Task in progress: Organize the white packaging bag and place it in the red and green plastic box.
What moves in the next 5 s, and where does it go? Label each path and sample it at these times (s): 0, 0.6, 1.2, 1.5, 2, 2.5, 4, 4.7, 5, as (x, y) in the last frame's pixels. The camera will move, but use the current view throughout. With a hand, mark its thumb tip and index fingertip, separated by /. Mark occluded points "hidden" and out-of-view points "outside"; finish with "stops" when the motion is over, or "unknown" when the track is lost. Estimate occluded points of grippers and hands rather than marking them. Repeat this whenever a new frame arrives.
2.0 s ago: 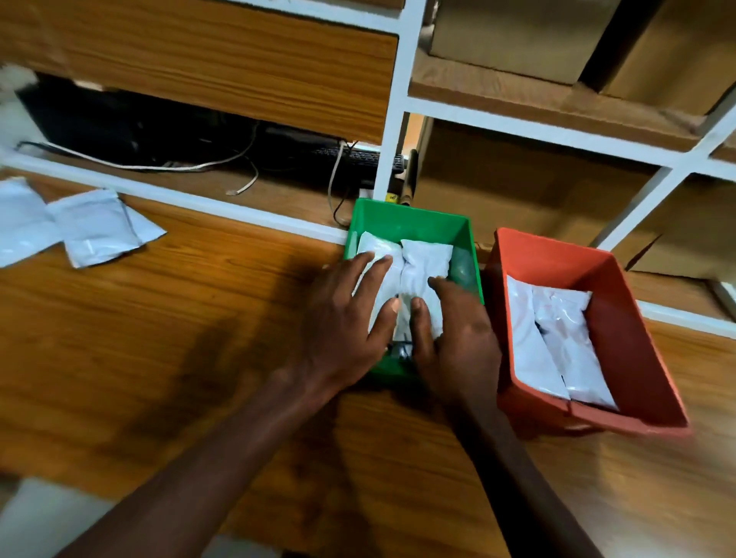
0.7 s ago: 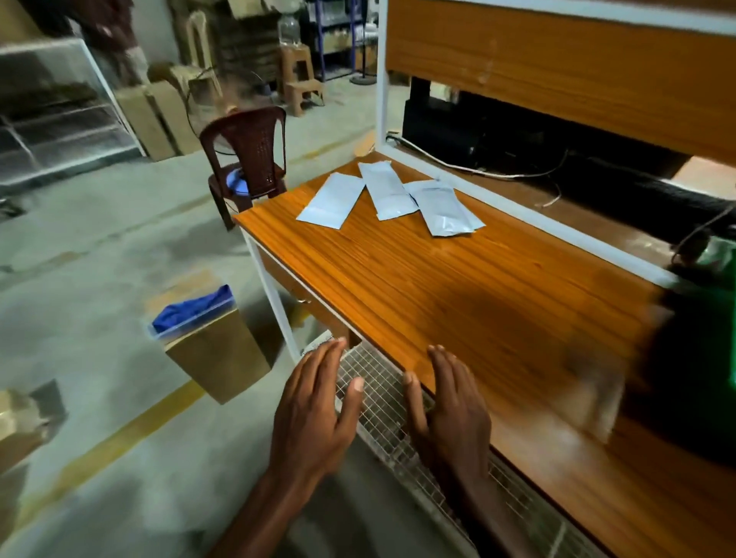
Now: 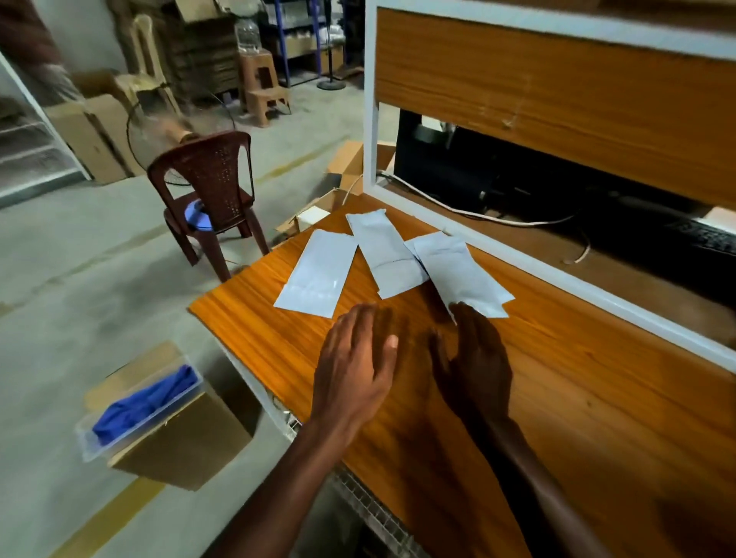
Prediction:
white packaging bag: (385, 253) (385, 253) (392, 261) (389, 260) (390, 257) (429, 289) outside hidden hidden
white packaging bag: (460, 277) (460, 277) (453, 285) (455, 288) (465, 288) (503, 347) hidden hidden hidden
left hand: (394, 337)/(374, 302) (413, 242)/(399, 225) (413, 274)/(410, 248) (415, 269)/(406, 248) (402, 276)/(406, 254) (437, 312)/(450, 292) outside unknown
right hand: (432, 329)/(453, 309) (442, 247)/(459, 245) (438, 264)/(450, 256) (428, 274)/(444, 261) (444, 275)/(457, 265) (483, 333)/(504, 319) unknown

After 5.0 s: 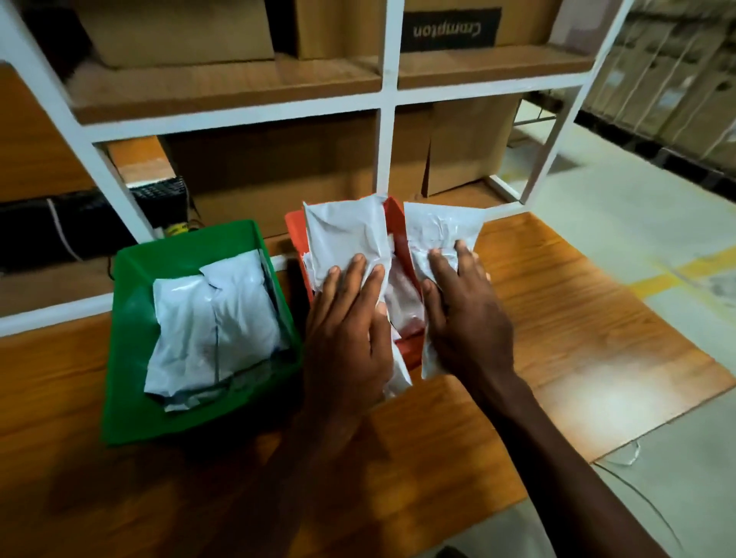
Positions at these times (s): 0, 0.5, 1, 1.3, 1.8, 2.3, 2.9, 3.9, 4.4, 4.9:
white packaging bag: (354, 282) (339, 245) (337, 274) stops
white packaging bag: (443, 276) (390, 241) (387, 270) stops
left hand: (375, 305)/(375, 266) (363, 247)/(353, 230) (363, 285)/(349, 259) (364, 279)/(349, 259) (371, 253)/(348, 239) (285, 438)/(250, 411) outside outside outside outside
right hand: (428, 284)/(435, 252) (377, 246)/(377, 230) (371, 267)/(372, 254) (366, 269)/(368, 257) (392, 246)/(385, 243) (327, 395)/(317, 366) outside outside outside outside

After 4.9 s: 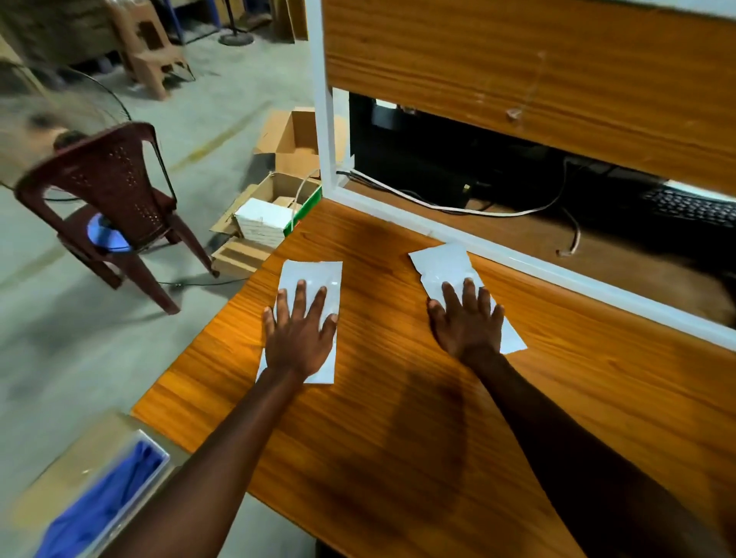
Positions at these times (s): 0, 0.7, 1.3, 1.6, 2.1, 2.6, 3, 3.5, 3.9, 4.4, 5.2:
white packaging bag: (302, 320) (325, 324) (380, 380) (438, 435) outside outside outside outside outside outside outside
white packaging bag: (462, 297) (456, 314) (506, 402) (577, 496) outside outside outside outside outside outside outside
left hand: (334, 316)/(320, 287) (360, 319)/(351, 292) (408, 376)/(409, 348) (474, 441)/(478, 404) outside outside outside outside outside outside outside
right hand: (434, 302)/(448, 284) (435, 312)/(444, 292) (487, 398)/(494, 377) (556, 495)/(572, 464) outside outside outside outside outside outside outside

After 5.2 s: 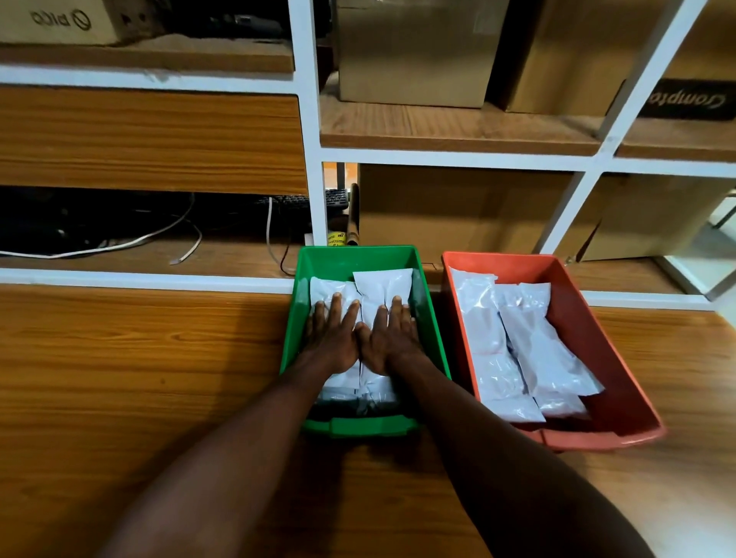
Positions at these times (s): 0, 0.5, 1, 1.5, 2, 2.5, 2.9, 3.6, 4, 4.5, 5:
red plastic box: (543, 349) (543, 349) (543, 349) (543, 349) (526, 350) (514, 350) (572, 356) outside outside outside outside
left hand: (360, 328)/(354, 300) (362, 323)/(359, 299) (382, 300)/(375, 274) (518, 311)/(490, 279) (498, 302)/(462, 281) (477, 300)/(454, 279) (522, 304)/(508, 291) outside/(714, 300) (731, 310)/(702, 297) outside/(735, 290) (718, 405)/(658, 349)
right hand: (361, 324)/(385, 305) (361, 317)/(383, 304) (399, 298)/(408, 287) (549, 306)/(551, 286) (593, 313)/(593, 314) (590, 313)/(566, 309) (660, 313)/(628, 312) outside outside outside outside

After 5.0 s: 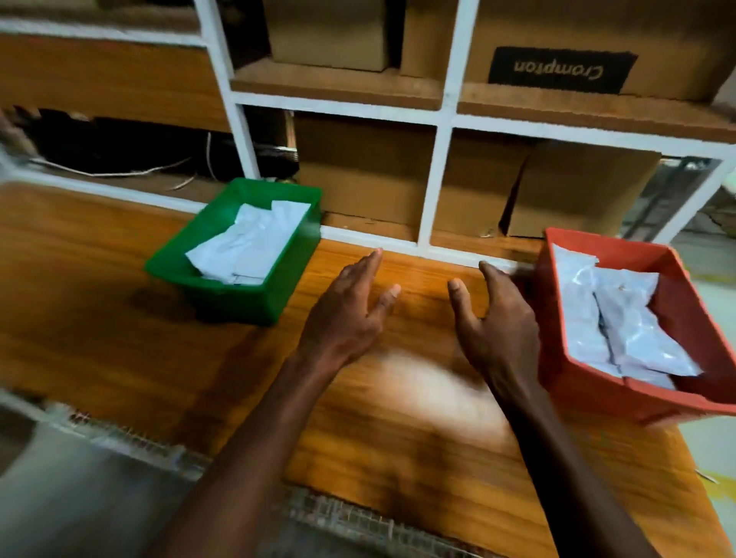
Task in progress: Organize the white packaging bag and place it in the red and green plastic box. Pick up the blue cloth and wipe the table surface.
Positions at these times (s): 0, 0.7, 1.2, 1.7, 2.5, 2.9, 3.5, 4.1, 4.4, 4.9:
green plastic box: (239, 247) (239, 247) (273, 263) (311, 270) (472, 306) (473, 311) (470, 301) (470, 301) (470, 301) hidden
left hand: (396, 284)/(379, 244) (188, 231)/(175, 206) (192, 210)/(198, 211) (236, 212)/(244, 228) (421, 246)/(421, 272) (424, 254)/(428, 274) (430, 281)/(419, 252) (251, 397)/(253, 372) (75, 419)/(71, 391) outside
right hand: (455, 280)/(482, 260) (261, 238)/(291, 229) (280, 224)/(304, 241) (327, 227)/(326, 244) (540, 278)/(542, 289) (535, 283)/(537, 293) (526, 309)/(542, 302) (282, 406)/(296, 384) (136, 410)/(165, 389) outside

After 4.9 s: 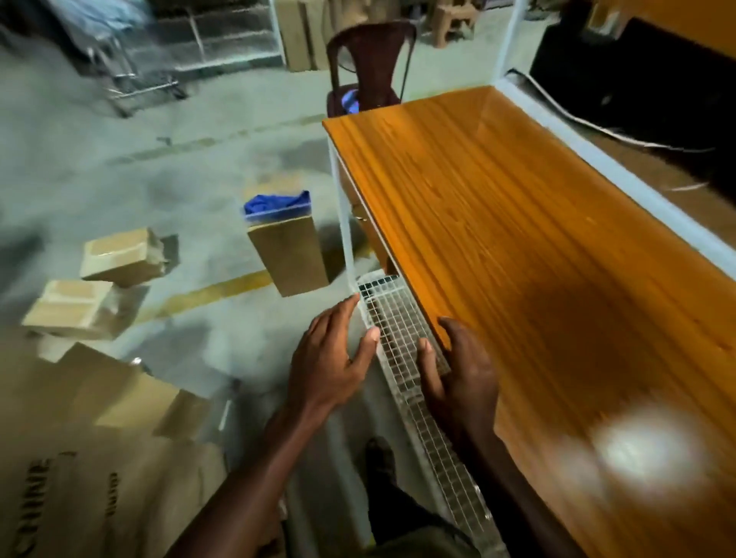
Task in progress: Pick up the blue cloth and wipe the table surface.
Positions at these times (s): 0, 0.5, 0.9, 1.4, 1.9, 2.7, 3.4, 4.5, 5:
blue cloth: (277, 205) (277, 205) (277, 205) (277, 205) (277, 205) (275, 208) (259, 157) (378, 134) (384, 140)
left hand: (373, 330)/(359, 294) (270, 194)/(250, 177) (232, 153)/(224, 150) (250, 178)/(243, 176) (253, 193)/(247, 189) (251, 193)/(248, 190) (228, 141)/(223, 139) (333, 110)/(325, 100) (366, 138)/(354, 123)
right hand: (424, 342)/(438, 319) (298, 198)/(312, 188) (259, 156)/(278, 155) (266, 183)/(283, 181) (271, 206)/(279, 197) (278, 209)/(283, 207) (267, 157)/(273, 158) (382, 122)/(395, 127) (363, 133)/(370, 128)

